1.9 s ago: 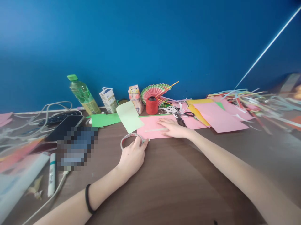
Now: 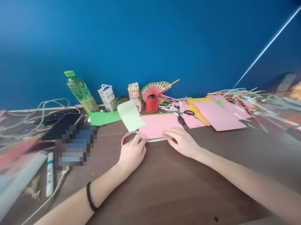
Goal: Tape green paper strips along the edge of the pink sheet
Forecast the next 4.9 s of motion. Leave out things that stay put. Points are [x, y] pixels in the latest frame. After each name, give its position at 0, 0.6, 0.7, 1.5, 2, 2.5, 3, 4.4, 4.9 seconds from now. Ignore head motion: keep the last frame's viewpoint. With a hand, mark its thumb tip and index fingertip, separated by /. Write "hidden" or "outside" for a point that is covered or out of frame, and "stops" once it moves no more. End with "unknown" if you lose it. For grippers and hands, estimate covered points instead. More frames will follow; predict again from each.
white tape roll: [132, 139] [140, 134] [140, 134] [146, 127] [140, 128] [145, 139] [141, 137] [136, 131] [136, 131]
left hand: [125, 143]/[129, 140] [126, 138]/[126, 129] [126, 139]/[124, 129] [126, 139]/[130, 129] [128, 140]/[132, 134] [136, 151]/[135, 131] [132, 145]/[131, 132] [127, 137]/[129, 141] [127, 138]/[130, 141]
right hand: [153, 136]/[146, 133] [143, 127]/[137, 121] [139, 131]/[133, 125] [136, 143]/[131, 129] [137, 142]/[131, 126] [133, 142]/[131, 125] [134, 139]/[131, 124] [136, 143]/[127, 131] [137, 143]/[129, 133]

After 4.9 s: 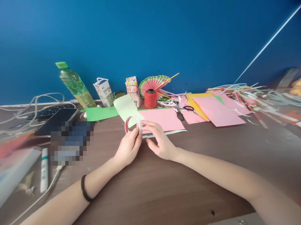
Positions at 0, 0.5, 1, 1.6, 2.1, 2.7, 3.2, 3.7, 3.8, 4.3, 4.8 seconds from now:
white tape roll: [133, 127] [141, 136] [149, 126] [138, 127] [140, 128] [141, 132] [143, 129] [142, 130] [142, 129] [143, 126] [142, 125]
left hand: [125, 134]/[127, 137] [124, 138]/[124, 138] [130, 139]/[132, 132] [127, 139]/[130, 138] [128, 140]/[128, 140] [129, 139]/[132, 135] [128, 132]/[125, 129] [125, 127]/[125, 129] [126, 127]/[125, 128] [128, 131]/[126, 129] [129, 129]/[124, 126]
right hand: [135, 138]/[126, 128] [134, 135]/[130, 131] [132, 136]/[137, 133] [132, 136]/[133, 124] [131, 136]/[134, 126] [136, 129]/[135, 129] [134, 128]/[133, 130] [134, 128]/[132, 120] [133, 128]/[132, 125] [131, 130]/[132, 130] [133, 130]/[133, 132]

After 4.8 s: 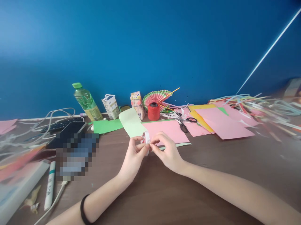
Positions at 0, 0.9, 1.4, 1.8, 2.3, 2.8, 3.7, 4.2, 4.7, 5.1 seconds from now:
white tape roll: [146, 139] [143, 139] [141, 139] [141, 138] [144, 139] [144, 141] [145, 143] [144, 142] [145, 142] [148, 145]
left hand: [134, 143]/[129, 139] [131, 144]/[129, 150] [132, 148]/[131, 148] [132, 146]/[129, 150] [130, 143]/[129, 149] [130, 144]/[130, 149] [131, 141]/[129, 149] [131, 146]/[128, 150] [132, 145]/[130, 149] [136, 146]/[137, 149]

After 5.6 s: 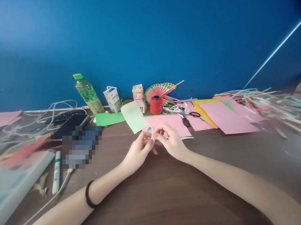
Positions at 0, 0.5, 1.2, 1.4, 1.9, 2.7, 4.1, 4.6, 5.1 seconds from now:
white tape roll: [149, 137] [148, 138] [149, 140] [149, 141] [149, 143] [147, 147] [147, 133] [146, 130] [143, 128]
left hand: [137, 138]/[137, 139] [135, 136]/[133, 136] [135, 137]/[133, 136] [135, 137]/[133, 137] [135, 136]/[131, 140] [135, 134]/[129, 136] [131, 131]/[136, 132] [139, 137]/[137, 128] [132, 130]/[131, 121]
right hand: [139, 133]/[141, 136] [142, 131]/[139, 128] [138, 135]/[137, 136] [139, 135]/[138, 139] [140, 138]/[142, 145] [138, 146]/[138, 151] [138, 142]/[136, 145] [138, 142]/[136, 144] [138, 145]/[135, 147]

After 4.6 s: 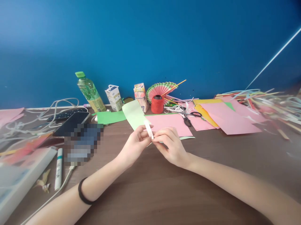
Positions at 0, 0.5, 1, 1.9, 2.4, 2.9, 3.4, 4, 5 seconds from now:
white tape roll: [147, 129] [144, 127] [146, 126] [146, 126] [150, 130] [148, 128] [149, 131] [153, 133] [130, 131]
left hand: [141, 136]/[138, 126] [133, 129]/[133, 119] [137, 136]/[136, 119] [136, 137]/[132, 117] [137, 135]/[139, 125] [132, 130]/[133, 121] [135, 133]/[138, 124] [135, 139]/[142, 132] [129, 136]/[128, 136]
right hand: [140, 141]/[138, 142] [139, 144]/[136, 146] [141, 141]/[138, 143] [141, 142]/[139, 144] [140, 145]/[138, 148] [139, 149]/[135, 154] [145, 130]/[146, 129] [149, 122]/[151, 124] [148, 122]/[150, 122]

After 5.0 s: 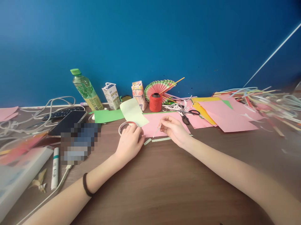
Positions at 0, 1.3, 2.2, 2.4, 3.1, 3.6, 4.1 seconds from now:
small piece of white tape: [160, 127] [157, 126] [153, 135] [153, 135] [152, 138] stops
left hand: [127, 135]/[126, 135] [138, 139]/[134, 135] [139, 140]/[137, 137] stops
right hand: [145, 120]/[148, 121] [142, 130]/[143, 122] [138, 133]/[140, 128] stops

